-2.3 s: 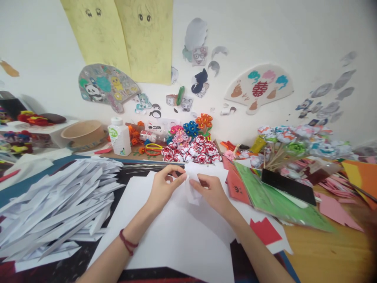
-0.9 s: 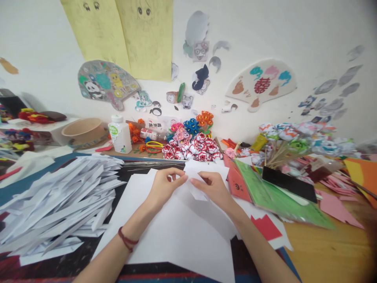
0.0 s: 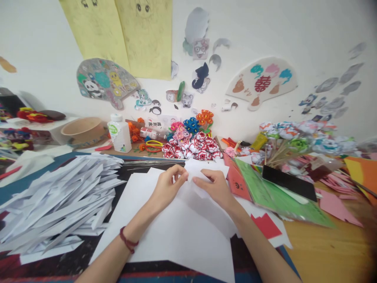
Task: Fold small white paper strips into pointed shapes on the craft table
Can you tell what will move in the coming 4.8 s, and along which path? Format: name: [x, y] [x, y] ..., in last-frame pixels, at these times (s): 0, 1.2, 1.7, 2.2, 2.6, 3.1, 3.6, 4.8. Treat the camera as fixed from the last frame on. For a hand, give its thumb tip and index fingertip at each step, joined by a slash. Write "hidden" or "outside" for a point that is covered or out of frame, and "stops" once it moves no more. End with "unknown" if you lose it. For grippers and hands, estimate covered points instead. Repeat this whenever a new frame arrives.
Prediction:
small white folded paper: [197, 179] [197, 178] [195, 164] [198, 165] [195, 170] [198, 164] stops
left hand: [187, 173]/[187, 178] [188, 174]/[187, 176] [187, 171]/[183, 173] [188, 180]/[189, 171] [191, 186]/[193, 187] [192, 176]/[189, 163] [190, 175]/[188, 177] [191, 177]/[190, 183]
right hand: [196, 178]/[210, 184] [196, 178]/[202, 182] [197, 173]/[199, 163] [199, 172]/[204, 180] [197, 180]/[204, 187] [197, 179]/[194, 175] [193, 181]/[191, 180] [195, 179]/[195, 183]

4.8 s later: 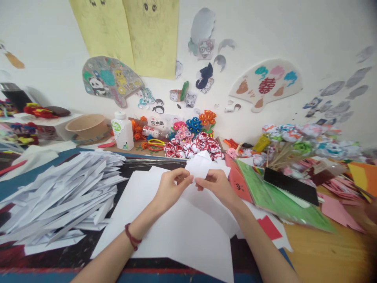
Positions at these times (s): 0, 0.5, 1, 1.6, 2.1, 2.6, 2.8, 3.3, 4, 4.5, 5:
small white folded paper: [199, 166] [197, 166] [197, 166] [198, 167] [198, 167] [199, 166] [199, 165] [198, 168] [195, 178] [186, 187] [185, 196]
left hand: [193, 176]/[191, 182] [192, 176]/[190, 181] [190, 175]/[188, 182] [190, 176]/[189, 183] [189, 174]/[189, 180] [193, 178]/[192, 185] [194, 179]/[192, 187] [188, 177]/[187, 185] [184, 173]/[182, 181] [181, 189]/[174, 194] [176, 188]/[178, 189]
right hand: [197, 179]/[196, 183] [196, 181]/[194, 183] [195, 181]/[193, 183] [195, 179]/[194, 182] [195, 178]/[194, 181] [197, 176]/[197, 179] [196, 176]/[197, 180] [192, 178]/[193, 183] [204, 168]/[201, 173] [198, 182]/[196, 182] [194, 193]/[193, 193]

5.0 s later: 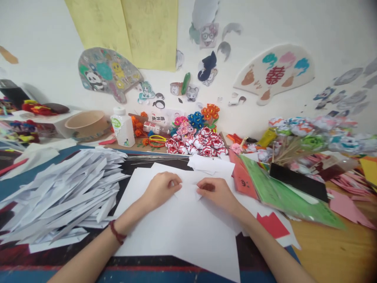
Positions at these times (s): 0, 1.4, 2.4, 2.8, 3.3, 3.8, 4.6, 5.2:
left hand: [180, 185]/[181, 186] [181, 190]/[185, 190] [181, 193]/[184, 195] [182, 190]/[185, 192] [182, 192]/[186, 192] [181, 196]/[184, 196] [181, 199]/[183, 200] [184, 192]/[184, 191]

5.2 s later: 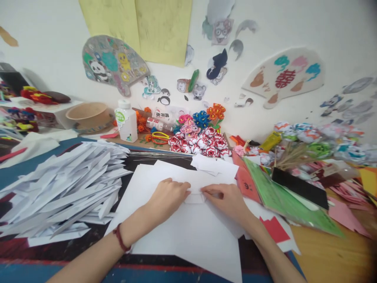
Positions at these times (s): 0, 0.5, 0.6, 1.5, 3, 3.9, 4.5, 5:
small white folded paper: [195, 196] [195, 195] [193, 196] [200, 187] [196, 195] [196, 195] stops
left hand: [187, 191]/[187, 190] [189, 190]/[189, 191] [190, 189]/[189, 192] [197, 187]/[191, 195] [188, 201]/[181, 203] [186, 191]/[192, 190] [192, 195]/[195, 194] [192, 199]/[194, 197]
right hand: [206, 193]/[202, 190] [201, 191]/[202, 193] [202, 191]/[202, 194] [203, 188]/[204, 191] [205, 190]/[204, 191] [205, 193]/[203, 193] [205, 193]/[206, 199] [202, 198]/[202, 197]

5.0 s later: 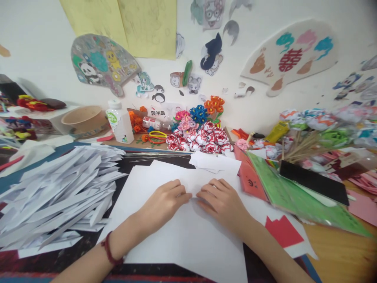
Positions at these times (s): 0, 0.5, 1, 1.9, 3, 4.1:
left hand: [188, 201]/[192, 199] [186, 198]/[188, 200] [186, 199]/[186, 201] [184, 201]/[184, 201] [184, 199]/[184, 200] [182, 194]/[179, 196]

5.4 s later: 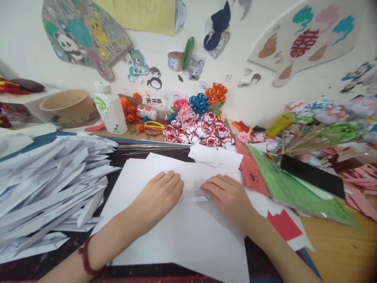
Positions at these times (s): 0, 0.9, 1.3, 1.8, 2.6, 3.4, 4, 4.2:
left hand: [180, 189]/[177, 193] [176, 191]/[177, 198] [180, 198]/[183, 199] [185, 202]/[186, 198] [184, 202]/[186, 202] [177, 202]/[187, 197] [184, 197]/[184, 194] [185, 199]/[185, 193]
right hand: [208, 188]/[203, 191] [204, 192]/[199, 188] [202, 193]/[197, 192] [202, 193]/[199, 194] [203, 194]/[198, 193] [205, 195]/[201, 197] [200, 195]/[199, 194] [199, 197]/[200, 194]

